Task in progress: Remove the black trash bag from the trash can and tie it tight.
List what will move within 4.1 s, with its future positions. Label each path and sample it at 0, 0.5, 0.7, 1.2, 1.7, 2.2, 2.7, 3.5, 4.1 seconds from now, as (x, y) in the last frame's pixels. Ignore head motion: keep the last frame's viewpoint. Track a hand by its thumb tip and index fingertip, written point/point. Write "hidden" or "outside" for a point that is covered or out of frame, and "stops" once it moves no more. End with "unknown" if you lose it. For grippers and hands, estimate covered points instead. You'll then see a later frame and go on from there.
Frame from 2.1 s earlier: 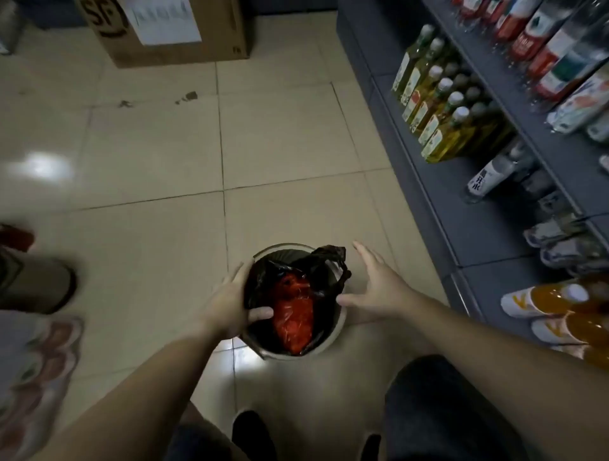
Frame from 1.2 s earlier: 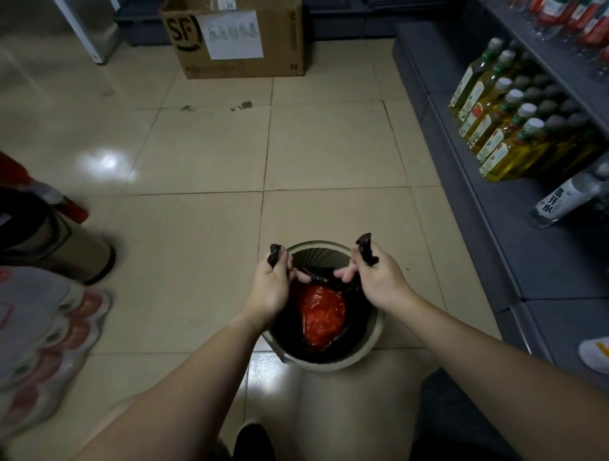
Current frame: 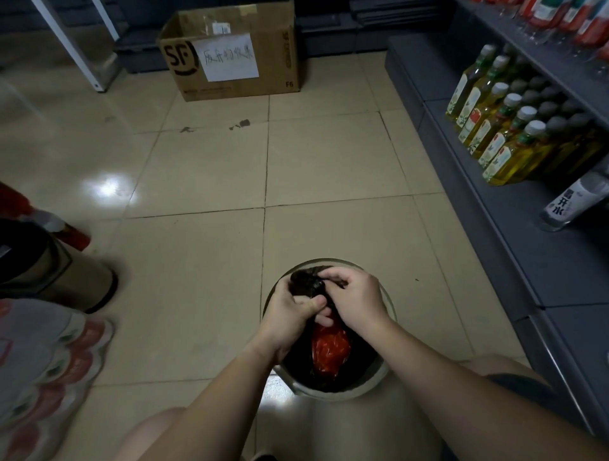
left hand: (325, 300)/(314, 281) (332, 300)/(336, 290) (333, 293)/(332, 296) (327, 301)/(328, 298) (320, 301)/(312, 301) (315, 298)/(318, 301) (317, 304)/(323, 314) (287, 297)/(305, 294) (282, 297)/(295, 295)
right hand: (325, 282)/(316, 276) (314, 293)/(316, 292) (321, 280)/(322, 288) (327, 279)/(334, 291) (326, 293)/(323, 293) (325, 311)/(318, 312) (326, 320)/(315, 297) (381, 347)/(365, 345) (396, 370)/(381, 373)

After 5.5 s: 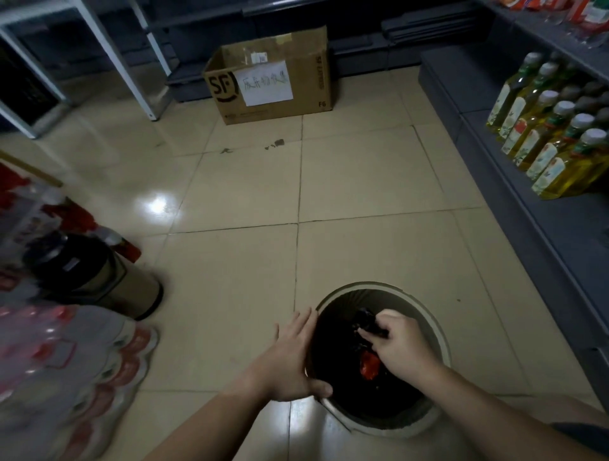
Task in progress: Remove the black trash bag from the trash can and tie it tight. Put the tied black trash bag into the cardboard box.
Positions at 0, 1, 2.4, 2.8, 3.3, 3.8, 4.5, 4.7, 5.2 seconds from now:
black trash bag: (366, 366) (373, 237) outside outside outside outside (259, 40) (263, 50) (262, 35)
left hand: (334, 388)/(315, 306) (331, 314)/(296, 210) outside outside outside outside (259, 50)/(255, 51) (262, 55)/(259, 59) (257, 40)/(261, 42)
right hand: (361, 329)/(362, 339) (378, 154)/(416, 161) outside outside outside outside (259, 29)/(259, 26) (262, 41)/(264, 45) (260, 24)/(267, 30)

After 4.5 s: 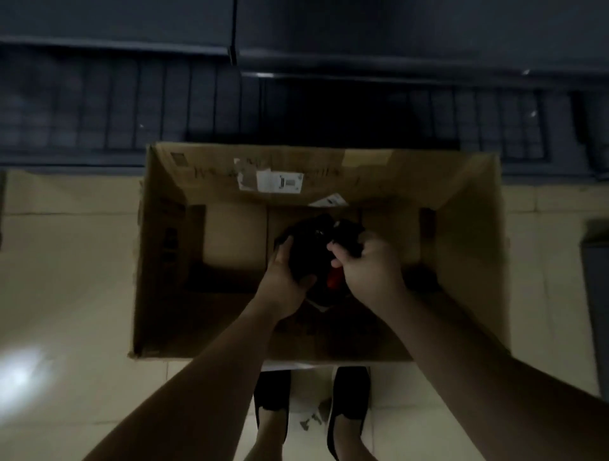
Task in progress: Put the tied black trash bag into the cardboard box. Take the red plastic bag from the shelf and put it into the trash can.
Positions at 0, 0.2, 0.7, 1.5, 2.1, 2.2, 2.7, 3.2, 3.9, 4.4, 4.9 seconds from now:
black trash bag: (319, 259) (321, 259) (334, 259) hidden hidden hidden hidden hidden hidden hidden hidden
left hand: (312, 275)/(290, 236) (315, 269)/(296, 236) (312, 260)/(317, 237) unknown
right hand: (329, 245)/(333, 248) (326, 253)/(327, 257) (344, 260)/(353, 238) unknown

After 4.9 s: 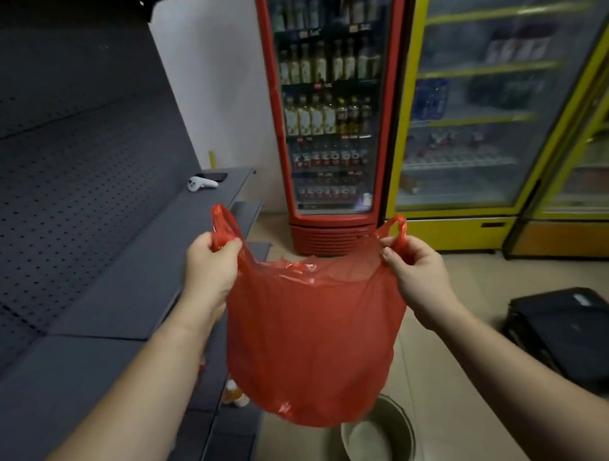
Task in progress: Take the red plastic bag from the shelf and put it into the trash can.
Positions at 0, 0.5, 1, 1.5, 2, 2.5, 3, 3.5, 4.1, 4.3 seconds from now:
red plastic bag with handles: (312, 337) (398, 408) (391, 412) (381, 415) (390, 419) (378, 438) (380, 438) (380, 437) (381, 460) (381, 457)
left hand: (237, 239)/(240, 240) (337, 324)/(338, 328) (347, 377)/(352, 375) (349, 390)/(353, 389) (363, 398)/(367, 396) (339, 422)/(340, 421) (372, 435)/(375, 418) (362, 437)/(359, 437) outside outside
right hand: (383, 250)/(380, 245) (455, 329)/(451, 336) (440, 377)/(434, 378) (417, 394)/(412, 395) (428, 398)/(424, 399) (410, 426)/(407, 429) (387, 442)/(386, 424) (408, 450)/(408, 444) outside outside

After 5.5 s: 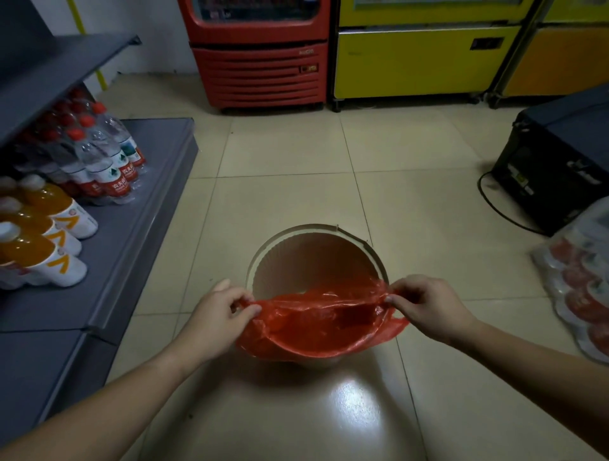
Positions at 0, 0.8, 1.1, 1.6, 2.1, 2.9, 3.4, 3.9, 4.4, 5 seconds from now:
round beige trash can: (318, 293) (316, 288) (317, 289) (319, 316) (320, 317) (322, 317) (319, 318) (314, 311) (309, 296) (306, 294)
red plastic bag with handles: (320, 323) (316, 302) (317, 301) (319, 319) (320, 319) (322, 317) (319, 318) (314, 311) (309, 295) (306, 289)
left hand: (259, 308)/(257, 308) (274, 257)/(276, 252) (275, 253)/(272, 259) (264, 249)/(262, 258) (280, 243)/(277, 250) (272, 250)/(271, 268) (260, 251)/(265, 273) (246, 283)/(249, 288) (240, 279)/(237, 277) (234, 275)/(237, 281)
right hand: (385, 299)/(384, 300) (365, 251)/(363, 249) (362, 247)/(371, 256) (358, 241)/(360, 248) (349, 238)/(353, 246) (365, 244)/(368, 259) (370, 249)/(377, 250) (374, 267)/(375, 275) (374, 256)/(373, 269) (373, 264)/(373, 273)

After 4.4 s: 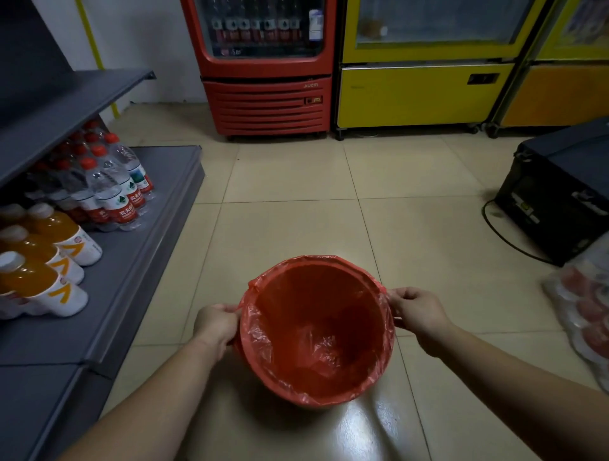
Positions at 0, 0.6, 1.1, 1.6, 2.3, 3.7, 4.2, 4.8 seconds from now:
round beige trash can: (317, 333) (314, 330) (312, 325) stops
red plastic bag with handles: (317, 330) (314, 324) (312, 318) stops
left hand: (245, 312)/(242, 309) (240, 309)/(242, 314) (245, 317)/(248, 330) (240, 334)/(242, 339) (262, 345)/(259, 357) (250, 283)/(249, 288) (249, 273)/(251, 276) (265, 258)/(264, 266)
right hand: (384, 290)/(384, 304) (383, 298)/(384, 308) (381, 311)/(387, 327) (385, 325)/(384, 336) (365, 341)/(365, 361) (375, 287)/(373, 291) (374, 284)/(373, 286) (358, 252)/(356, 267)

